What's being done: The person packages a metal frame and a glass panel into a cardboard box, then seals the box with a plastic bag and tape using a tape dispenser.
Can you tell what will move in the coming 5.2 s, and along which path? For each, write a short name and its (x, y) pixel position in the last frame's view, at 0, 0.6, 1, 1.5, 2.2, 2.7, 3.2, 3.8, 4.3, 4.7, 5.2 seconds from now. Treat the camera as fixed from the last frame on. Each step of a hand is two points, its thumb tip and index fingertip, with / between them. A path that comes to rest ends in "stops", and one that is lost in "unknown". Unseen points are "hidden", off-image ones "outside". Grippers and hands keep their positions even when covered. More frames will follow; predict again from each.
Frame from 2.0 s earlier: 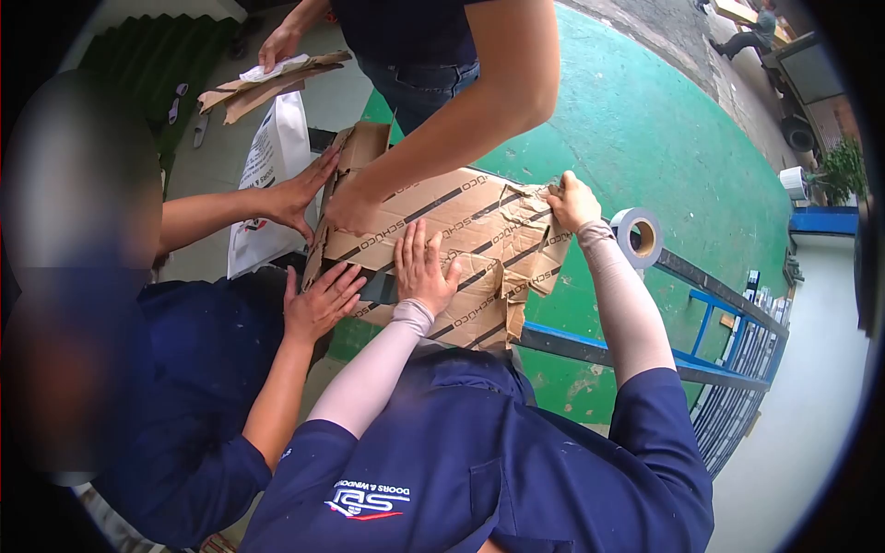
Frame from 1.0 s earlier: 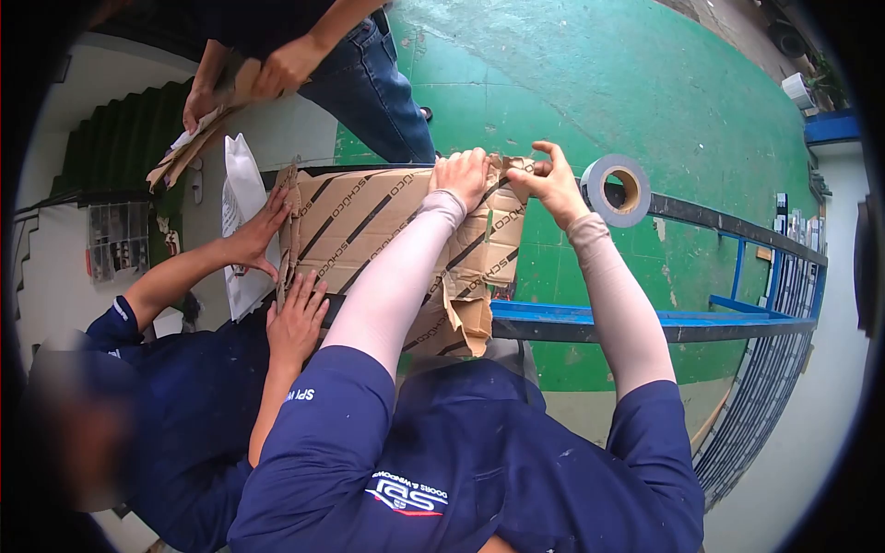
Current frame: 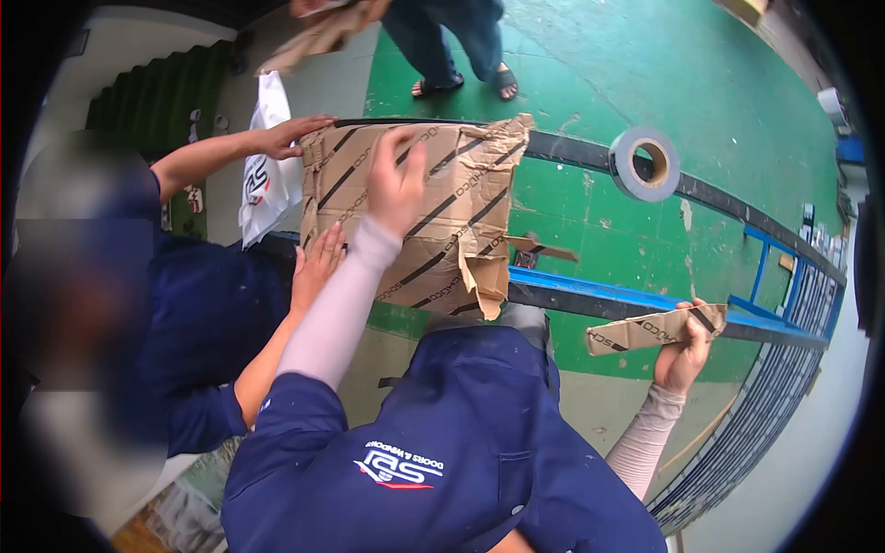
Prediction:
brown cardboard-wrapped package: (415, 214) (415, 214) (415, 214) (415, 214) (415, 214) (408, 210) (388, 221) (402, 203) (403, 204) (414, 203) (414, 211)
torn piece of cardboard: (653, 329) (380, 289) (320, 284) (323, 271) (340, 254) (359, 182) (388, 243) (355, 256) hidden hidden hidden
left hand: (426, 147)/(412, 134) (355, 320)/(359, 292) (300, 285)/(304, 253) (291, 289)/(319, 238) (333, 264)/(327, 243) (400, 263)/(393, 248) (379, 319)/(372, 312) (386, 318)/(370, 297) (416, 305)/(384, 260) (449, 296)/(416, 241) (476, 254)/(472, 212)
right hand: (695, 322)/(701, 301) (391, 281)/(397, 237) (351, 281)/(333, 241) (329, 295)/(335, 261) (356, 264)/(356, 235) (365, 171)/(360, 151) (390, 249)/(405, 223) (359, 255)/(350, 228) (362, 275)/(361, 235) (423, 241)/(417, 210) (515, 225)/(491, 224)

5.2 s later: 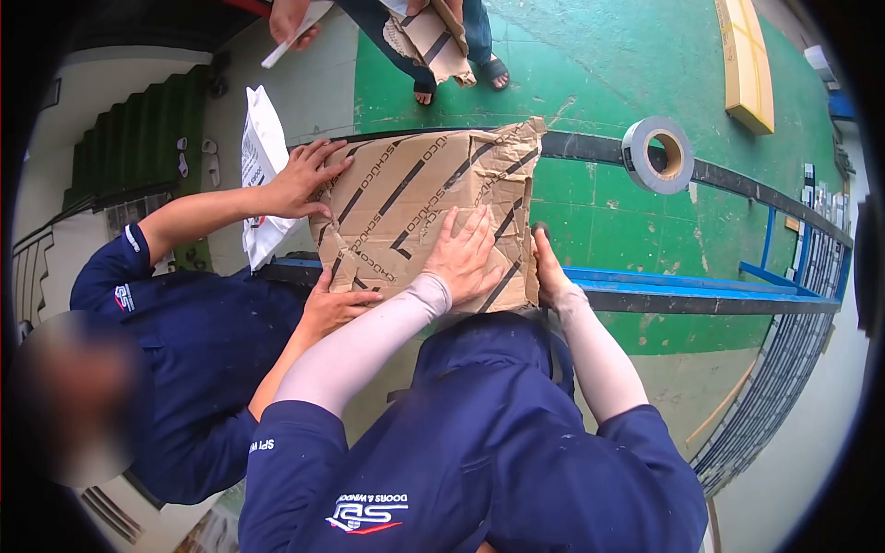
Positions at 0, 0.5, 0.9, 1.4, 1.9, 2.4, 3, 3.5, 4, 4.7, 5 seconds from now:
brown cardboard-wrapped package: (426, 221) (405, 214) (395, 215) (416, 224) (414, 239) (394, 230) (412, 214) (394, 212) (373, 231) stops
roll of printed packing tape: (658, 155) (658, 155) (658, 155) (658, 155) (658, 155) (658, 155) (658, 155) (566, 175) (397, 253) (390, 263) (386, 286)
left hand: (501, 265)/(491, 222) (493, 258)/(491, 215) (438, 218)/(437, 205) (494, 150)/(496, 113) (484, 197)/(495, 161) (477, 187)/(489, 163) (500, 268)/(480, 216) (487, 263)/(477, 217) (310, 317)/(295, 302) (426, 320)/(389, 283) (361, 325)/(375, 286)
right hand: (536, 229)/(509, 228) (462, 219)/(493, 189) (451, 209)/(501, 187) (453, 215)/(493, 176) (475, 246)/(482, 215) (438, 244)/(493, 213) (484, 261)/(488, 213) (565, 222)/(575, 189) (394, 317)/(399, 273) (387, 313)/(388, 259) (411, 340)/(399, 295)

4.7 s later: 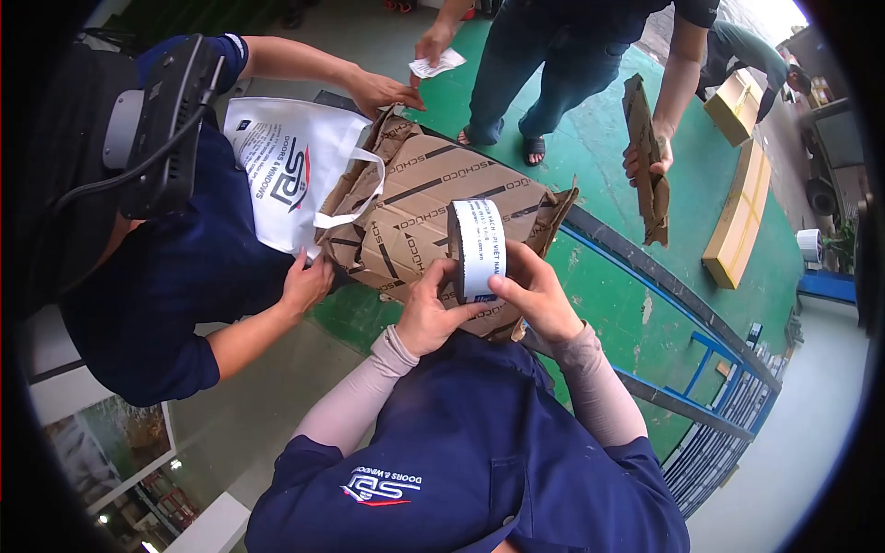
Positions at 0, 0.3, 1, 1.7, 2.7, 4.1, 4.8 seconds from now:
roll of printed packing tape: (476, 250) (468, 266) (476, 275) (467, 280) (504, 248) hidden hidden
left hand: (484, 309)/(465, 266) (458, 285)/(461, 262) (477, 308)/(468, 282) (349, 192)/(352, 201) (410, 176)/(370, 169) (355, 197)/(352, 199) (364, 168)/(373, 169)
right hand: (489, 283)/(489, 244) (480, 318)/(480, 278) (497, 268)/(500, 262) (443, 313)/(453, 249) (472, 264)/(490, 233) (496, 267)/(497, 246) (500, 277)/(503, 264)

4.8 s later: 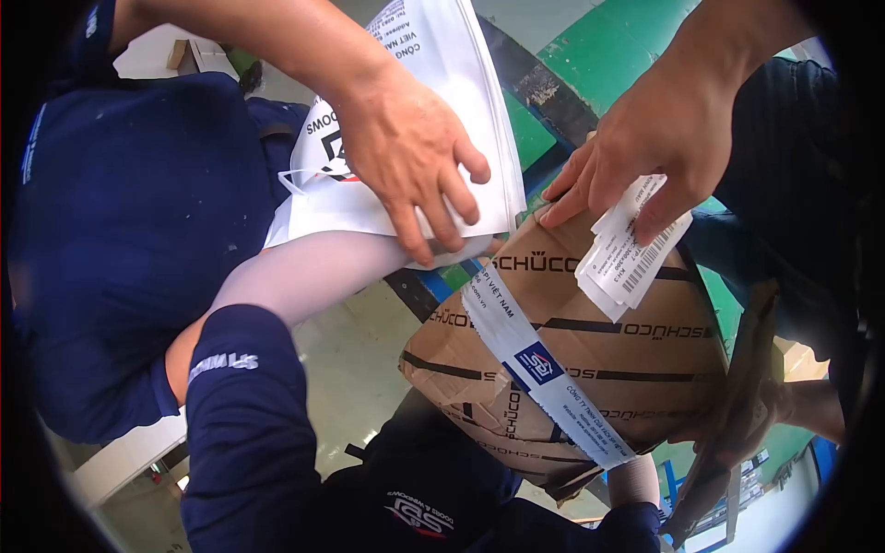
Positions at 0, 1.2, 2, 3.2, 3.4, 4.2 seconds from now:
roll of printed packing tape: hidden (357, 201) (651, 548) (499, 201) (415, 191) outside
left hand: (484, 153)/(498, 155) (420, 200)/(456, 167) (551, 359)/(572, 269) (502, 211)/(518, 216) (474, 194)/(498, 184) (369, 455)/(372, 436)
right hand: (602, 367)/(614, 349) (347, 244)/(412, 172) (624, 550)/(648, 525) (521, 529)/(536, 504) (364, 313)/(392, 169) outside/(636, 525)

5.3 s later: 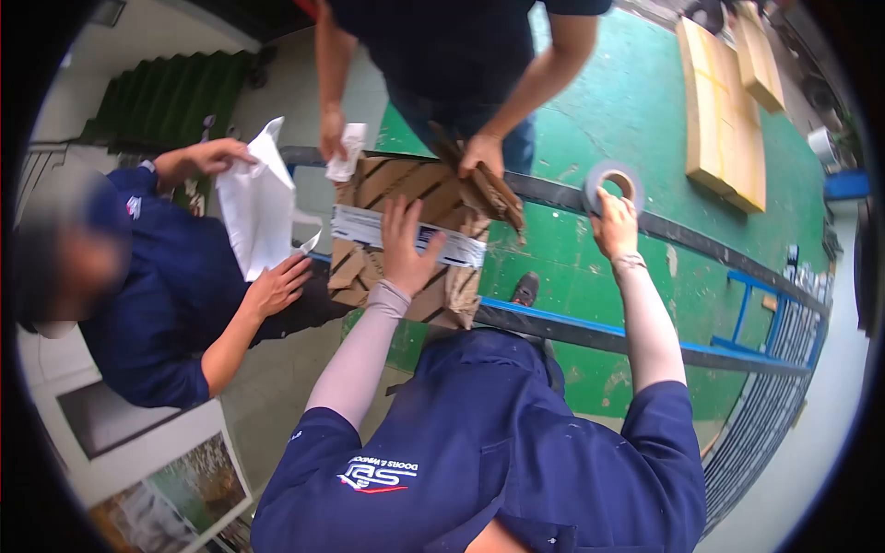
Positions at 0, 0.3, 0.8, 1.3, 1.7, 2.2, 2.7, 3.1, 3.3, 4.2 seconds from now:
brown cardboard-wrapped package: (408, 238) (408, 238) (425, 237) (437, 247) (439, 255) (442, 256) (438, 255) (441, 258) (433, 261) (410, 277)
left hand: (443, 239)/(416, 202) (340, 208)/(332, 207) (352, 202)/(370, 209) (353, 269)/(380, 268) (416, 312)/(436, 302) (410, 308)/(434, 305) (402, 305)/(426, 308) (380, 310)/(395, 320) (357, 309)/(365, 309) (355, 306)/(357, 291)
right hand: (593, 215)/(599, 187) (543, 236)/(565, 213) (479, 232)/(473, 233) (479, 198)/(481, 204) (426, 190)/(442, 186) (435, 187)/(446, 186) (432, 182)/(449, 178) (431, 186)/(441, 160) (421, 186)/(428, 159) (416, 165)/(429, 150)

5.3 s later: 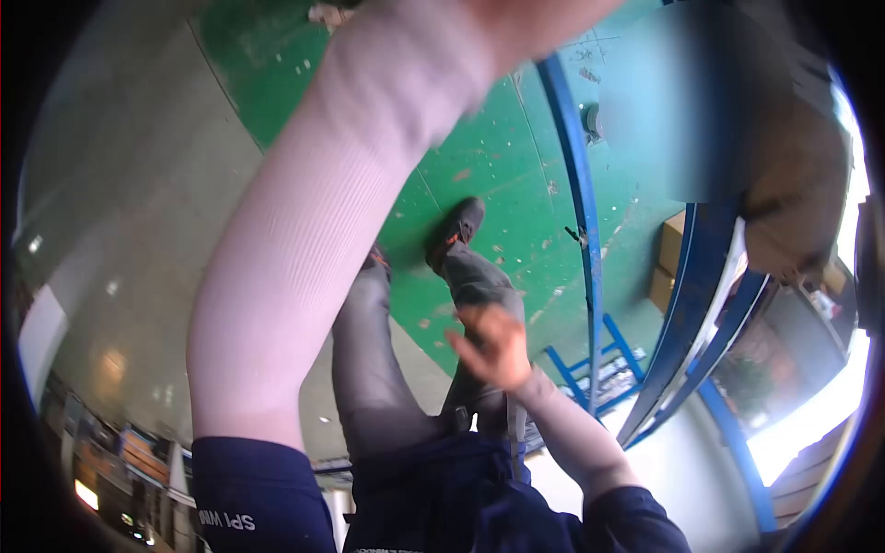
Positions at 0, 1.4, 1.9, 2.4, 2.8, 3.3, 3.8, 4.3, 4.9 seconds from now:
roll of printed packing tape: hidden (437, 184) (470, 240) (658, 262) (709, 188) (704, 111) (684, 295) (617, 122) outside
left hand: outside (372, 185)/(384, 188) outside/(507, 551) (749, 519)/(785, 473) unknown
right hand: (462, 300)/(471, 280) (392, 214)/(398, 199) outside/(678, 540) (832, 414)/(831, 409) unknown

